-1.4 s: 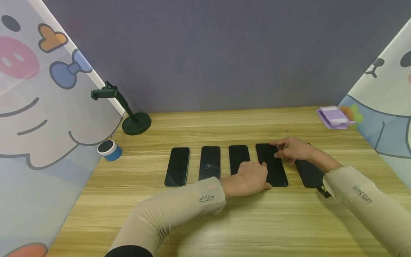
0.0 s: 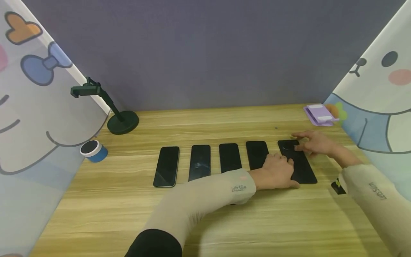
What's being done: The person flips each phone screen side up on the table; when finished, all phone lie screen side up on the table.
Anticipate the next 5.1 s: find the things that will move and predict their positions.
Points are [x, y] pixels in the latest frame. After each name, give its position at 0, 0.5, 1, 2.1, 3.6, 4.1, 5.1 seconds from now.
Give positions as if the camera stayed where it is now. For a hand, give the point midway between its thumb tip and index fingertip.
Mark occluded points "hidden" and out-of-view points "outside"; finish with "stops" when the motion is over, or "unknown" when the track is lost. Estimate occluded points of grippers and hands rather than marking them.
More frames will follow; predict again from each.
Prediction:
large black smartphone: [297, 161] [298, 162] [299, 163] [300, 162] [296, 154] [295, 153] [299, 149]
left hand: [301, 177] [301, 181] [301, 177] [302, 176] [310, 163] [292, 151] [295, 153]
right hand: [297, 142] [296, 142] [299, 141] [302, 143] [297, 134] [306, 140] [303, 133]

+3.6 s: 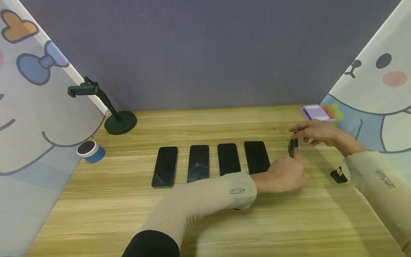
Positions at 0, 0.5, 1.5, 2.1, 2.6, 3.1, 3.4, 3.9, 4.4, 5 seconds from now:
large black smartphone: [294, 153] [292, 153] [297, 149] [295, 156] [293, 158] [290, 161] [290, 161] [290, 161] [289, 161] hidden
left hand: [307, 163] [290, 151] [293, 153] [293, 162] [291, 163] [294, 167] [290, 170] [288, 173] [287, 173] unknown
right hand: [294, 134] [303, 140] [301, 133] [295, 142] [293, 143] stops

